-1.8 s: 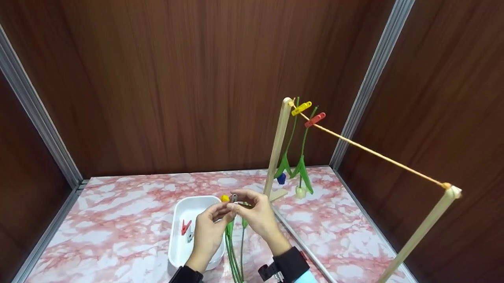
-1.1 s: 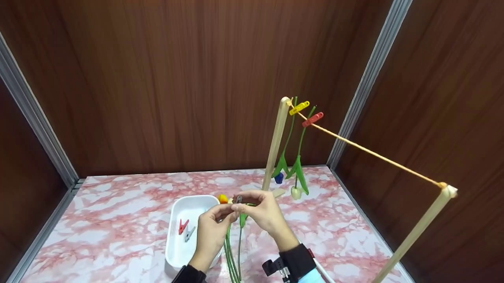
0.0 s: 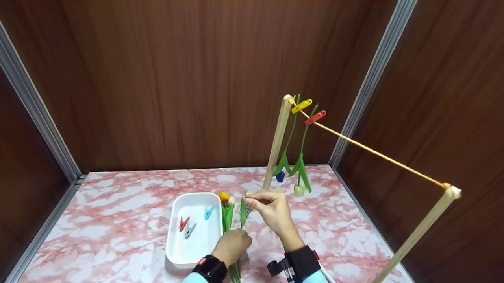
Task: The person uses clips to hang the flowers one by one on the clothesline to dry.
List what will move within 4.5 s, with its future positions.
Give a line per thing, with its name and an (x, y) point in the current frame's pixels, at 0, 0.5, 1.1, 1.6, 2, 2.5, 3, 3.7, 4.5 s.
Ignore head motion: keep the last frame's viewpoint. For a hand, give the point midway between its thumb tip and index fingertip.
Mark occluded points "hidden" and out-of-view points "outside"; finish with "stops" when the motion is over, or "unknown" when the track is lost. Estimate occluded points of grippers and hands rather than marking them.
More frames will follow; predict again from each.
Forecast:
gray clothespin: (249, 210) (251, 214) (253, 215) (259, 210) (268, 199) (289, 173) (327, 128) (339, 118) (328, 128)
white tulip: (242, 226) (241, 225) (243, 224) (248, 220) (245, 202) (267, 181) (298, 163) (317, 162) (316, 163)
left hand: (246, 241) (249, 244) (252, 241) (258, 232) (258, 202) (274, 166) (307, 147) (327, 147) (326, 148)
right hand: (250, 196) (254, 200) (256, 202) (263, 197) (274, 188) (296, 165) (341, 114) (349, 100) (334, 112)

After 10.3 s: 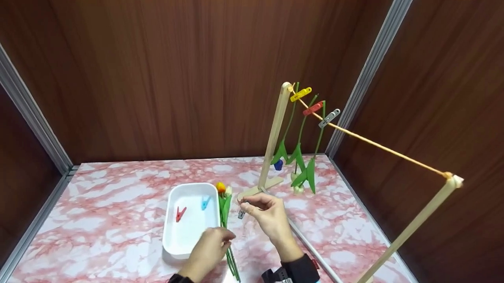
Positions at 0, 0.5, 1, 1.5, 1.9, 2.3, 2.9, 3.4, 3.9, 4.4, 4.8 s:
gray clothespin: (242, 212) (248, 217) (249, 219) (251, 220) (262, 205) (274, 201) (284, 196) (275, 191) (307, 155) (358, 112) (362, 115)
orange tulip: (223, 219) (223, 219) (224, 221) (230, 221) (238, 209) (241, 200) (250, 192) (247, 197) (269, 189) (324, 168) (334, 160)
left hand: (237, 238) (237, 245) (239, 246) (243, 242) (246, 220) (250, 203) (256, 185) (253, 184) (279, 173) (335, 156) (344, 150)
right hand: (246, 200) (253, 203) (254, 207) (256, 207) (270, 197) (284, 193) (295, 188) (286, 184) (321, 146) (377, 97) (378, 98)

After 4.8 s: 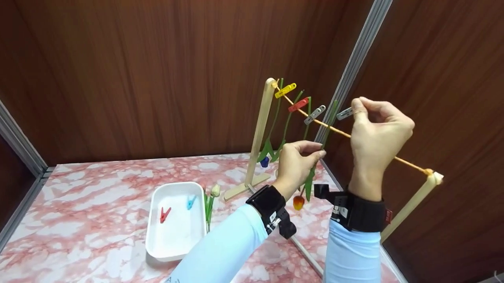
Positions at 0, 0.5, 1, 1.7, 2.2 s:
gray clothespin: (345, 113) (332, 123) (332, 124) (324, 130) (330, 125)
left hand: (328, 147) (327, 147) (326, 148) (324, 147) (308, 147)
right hand: (361, 94) (340, 104) (338, 111) (333, 117) (334, 114)

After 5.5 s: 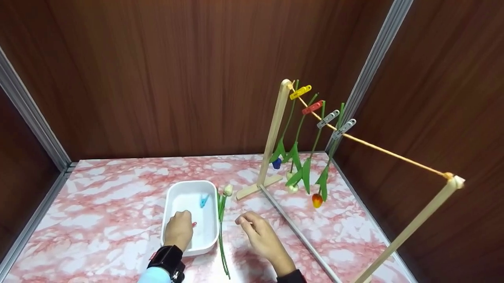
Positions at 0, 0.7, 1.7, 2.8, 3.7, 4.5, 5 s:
red clothespin: (194, 224) (193, 214) (223, 208) (249, 208) (250, 214) (254, 214) (277, 191)
white tulip: (220, 227) (220, 227) (220, 227) (222, 223) (232, 229) (240, 235) (250, 210)
left hand: (195, 219) (201, 210) (227, 209) (239, 235) (240, 238) (258, 240) (262, 199)
right hand: (242, 218) (238, 218) (223, 205) (254, 194) (254, 200) (258, 200) (287, 181)

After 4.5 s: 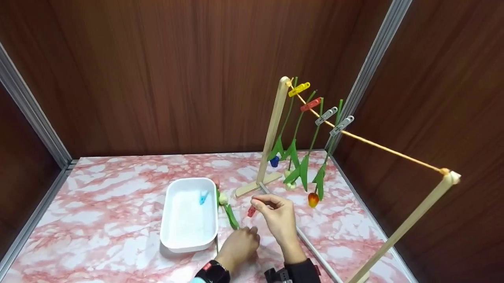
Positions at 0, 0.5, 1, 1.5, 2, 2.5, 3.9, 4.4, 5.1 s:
red clothespin: (252, 211) (275, 187) (290, 175) (317, 162) (359, 142) (375, 127) (362, 137) (358, 140) (356, 142)
white tulip: (239, 231) (248, 206) (264, 182) (285, 172) (322, 166) (348, 166) stops
left hand: (257, 237) (260, 196) (272, 176) (291, 166) (329, 164) (354, 160) (359, 160) (358, 159) (354, 161)
right hand: (257, 197) (285, 178) (302, 162) (332, 150) (379, 128) (393, 108) (369, 117) (365, 120) (364, 124)

